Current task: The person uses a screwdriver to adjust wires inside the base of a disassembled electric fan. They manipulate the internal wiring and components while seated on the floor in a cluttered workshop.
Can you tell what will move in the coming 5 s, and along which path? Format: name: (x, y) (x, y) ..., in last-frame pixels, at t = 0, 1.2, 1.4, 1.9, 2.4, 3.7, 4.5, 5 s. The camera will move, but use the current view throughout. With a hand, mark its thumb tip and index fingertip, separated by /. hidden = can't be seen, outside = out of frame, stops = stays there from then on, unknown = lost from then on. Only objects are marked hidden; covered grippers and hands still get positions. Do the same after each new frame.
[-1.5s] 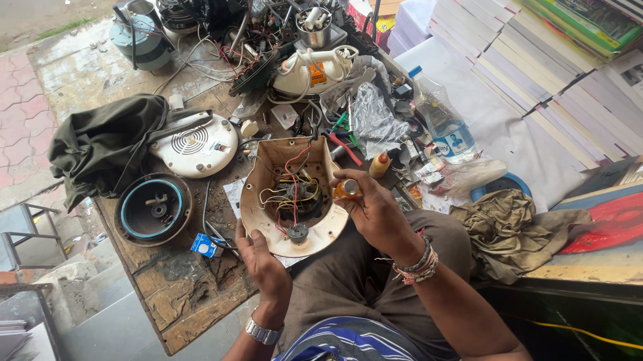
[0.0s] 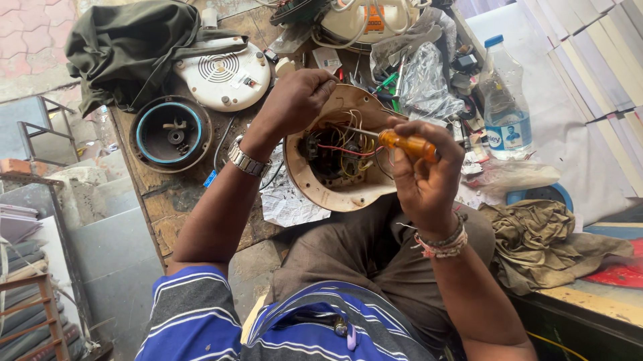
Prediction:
cream plastic motor housing with wires: (342, 150) (343, 157) (342, 157) (342, 156) (302, 157) stops
orange-handled screwdriver: (400, 142) (400, 127) (399, 125) (400, 121) (316, 95) (293, 99) stops
left hand: (335, 82)/(330, 91) (335, 90)/(334, 93) (333, 90)/(330, 94) (330, 91)/(329, 94) (268, 101)/(276, 101) stops
right hand: (397, 153)/(425, 125) (394, 131)/(425, 103) (394, 128)/(425, 99) (391, 120)/(422, 87) (300, 105)/(300, 52) (289, 114)/(273, 65) (288, 111)/(274, 68) (284, 112)/(255, 70)

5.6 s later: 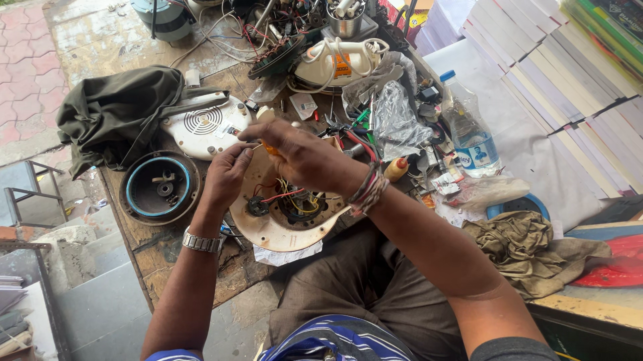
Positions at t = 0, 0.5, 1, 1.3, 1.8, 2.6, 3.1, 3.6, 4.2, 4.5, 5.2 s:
orange-handled screwdriver: (271, 148) (275, 150) (273, 148) (271, 151) (272, 143) (270, 141) (270, 148) (269, 150) (265, 151) (263, 152) (259, 157)
right hand: (262, 160)/(242, 134) (272, 164)/(263, 126) (271, 155)/(248, 136) (273, 159)/(252, 128) (265, 153)/(236, 125) (270, 162)/(248, 130) (272, 160)/(242, 128) (265, 155)/(234, 133) (263, 163)/(241, 131) (264, 164)/(232, 132) (259, 163)/(231, 126)

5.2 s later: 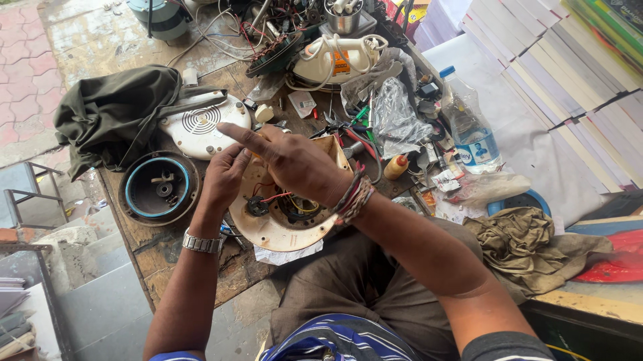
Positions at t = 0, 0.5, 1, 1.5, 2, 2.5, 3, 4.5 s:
cream plastic motor housing with wires: (287, 197) (287, 197) (290, 195) (292, 194) (291, 186) (306, 180) (310, 178) (308, 175)
orange-handled screwdriver: (257, 154) (256, 147) (301, 137) (419, 134) (387, 143) (364, 153) (361, 161) (361, 161)
left hand: (248, 152)/(258, 149) (249, 151)/(259, 150) (248, 153)/(256, 148) (249, 156)/(258, 151) (228, 180)/(227, 170) (246, 188)/(240, 174) (252, 178)/(255, 165) (253, 165)/(259, 155)
right hand: (257, 161)/(228, 124) (258, 160)/(236, 135) (283, 153)/(291, 118) (441, 133)/(471, 122) (395, 163)/(405, 159) (366, 178)/(374, 171) (362, 198)/(361, 176) (328, 179)/(315, 171)

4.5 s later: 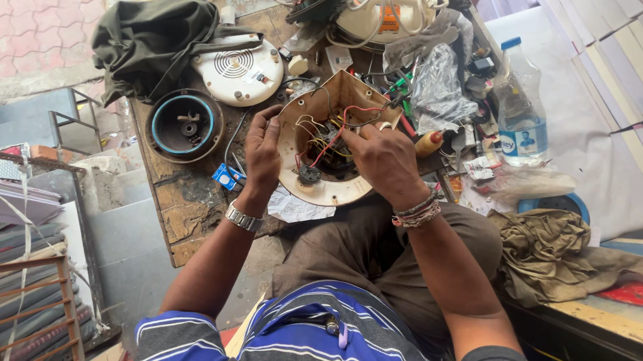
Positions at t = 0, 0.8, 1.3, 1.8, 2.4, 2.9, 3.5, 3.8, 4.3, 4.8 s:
left hand: (275, 119)/(284, 108) (276, 120)/(276, 107) (359, 144)/(342, 148) (365, 145)/(366, 140) (327, 142)/(326, 130) (330, 144)/(326, 130) (330, 149)/(333, 140) (316, 154)/(312, 151) (318, 197)/(312, 166) (314, 185)/(314, 162)
right hand: (354, 147)/(342, 136) (376, 189)/(379, 182) (376, 183)/(378, 174) (375, 182)/(378, 174) (368, 152)/(375, 134) (339, 148)/(334, 136) (339, 156)/(340, 136) (356, 149)/(362, 142) (332, 164)/(322, 140) (334, 167)/(328, 158)

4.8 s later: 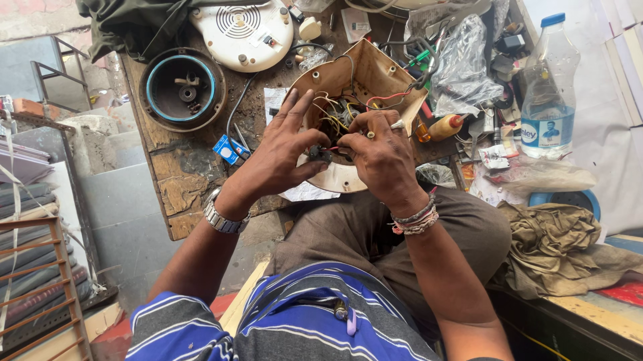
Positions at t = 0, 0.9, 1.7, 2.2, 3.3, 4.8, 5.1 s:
cream plastic motor housing with wires: (354, 116) (353, 116) (355, 118) (359, 118) (352, 115) (371, 137) (325, 128)
left hand: (323, 169)/(325, 144) (321, 171)/(324, 147) (326, 172)/(329, 148) (325, 171)/(332, 155) (305, 117)/(300, 105) (322, 153)/(326, 120) (280, 169)/(283, 134)
right hand: (347, 151)/(342, 141) (352, 148)/(345, 141) (355, 132)/(345, 127) (355, 131)/(345, 123) (392, 144)/(394, 126) (401, 161)/(404, 145) (399, 148)/(395, 133)

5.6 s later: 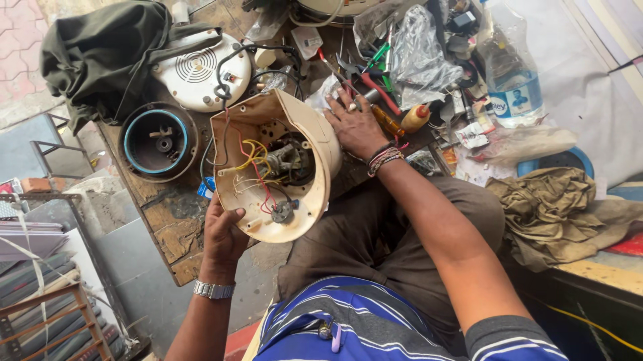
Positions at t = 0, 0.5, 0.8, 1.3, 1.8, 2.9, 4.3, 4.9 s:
cream plastic motor housing with wires: (275, 165) (266, 164) (271, 165) (271, 178) (278, 176) (272, 170) (289, 96) (325, 115)
red-handled pliers: (363, 85) (361, 80) (361, 78) (360, 84) (357, 86) (330, 95) (375, 91) hidden
left hand: (240, 211)/(236, 178) (233, 212)/(230, 182) (237, 212)/(233, 181) (237, 218)/(234, 187) (243, 216)/(239, 180) (241, 216)/(235, 183) (255, 149)/(245, 113) (313, 169)/(290, 137)
right hand: (335, 123)/(326, 109) (339, 131)/(343, 111) (333, 126)/(343, 113) (332, 124)/(322, 127) (340, 130)/(330, 123) (341, 134)/(331, 128) (334, 175)/(338, 169) (405, 119)/(411, 114)

